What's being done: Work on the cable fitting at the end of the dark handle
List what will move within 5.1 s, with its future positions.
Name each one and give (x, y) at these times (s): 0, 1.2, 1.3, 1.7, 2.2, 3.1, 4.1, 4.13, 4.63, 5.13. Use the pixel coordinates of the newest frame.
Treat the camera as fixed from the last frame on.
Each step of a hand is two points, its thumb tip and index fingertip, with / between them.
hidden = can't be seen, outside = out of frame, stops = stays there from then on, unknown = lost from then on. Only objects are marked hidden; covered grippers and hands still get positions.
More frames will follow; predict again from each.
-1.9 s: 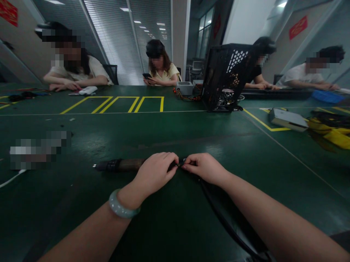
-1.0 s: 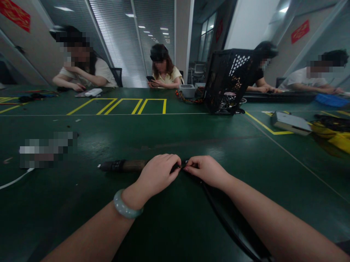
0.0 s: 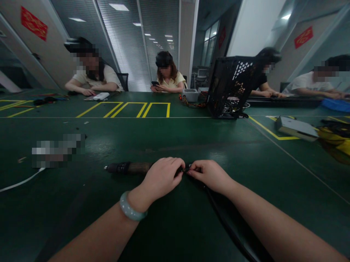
right hand: (189, 173)/(190, 175) (190, 172)/(190, 175) (190, 172)/(190, 175) (190, 172)/(190, 175) (190, 172)/(190, 175) (190, 172)/(190, 173) (187, 170)/(189, 170) (187, 170)/(188, 170) (190, 170)/(186, 168) (186, 171)/(184, 165)

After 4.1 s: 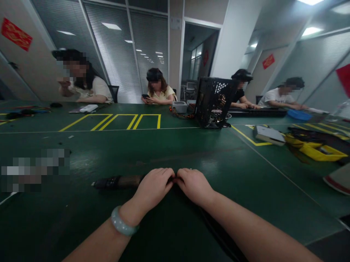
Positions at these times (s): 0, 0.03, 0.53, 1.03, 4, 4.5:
left hand: (172, 181)/(173, 180) (172, 181)/(173, 180) (168, 182)/(172, 180) (167, 183)/(172, 177) (172, 181)/(168, 165) (172, 181)/(168, 165)

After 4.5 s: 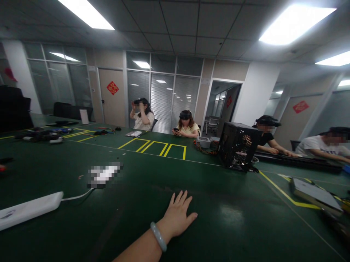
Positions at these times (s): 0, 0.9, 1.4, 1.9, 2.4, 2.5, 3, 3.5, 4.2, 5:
dark electric screwdriver with black cable: hidden (180, 214) (173, 210) (171, 210) (173, 216) (173, 219) (173, 222) (173, 230) (170, 217) (175, 199)
left hand: (198, 214)/(194, 198) (201, 225)/(211, 202) (195, 223)/(199, 202) (196, 223)/(199, 206) (199, 234)/(201, 218) (199, 238)/(202, 222) (199, 240)/(200, 224) (199, 240)/(200, 223) (197, 227)/(197, 213) (202, 211)/(200, 200)

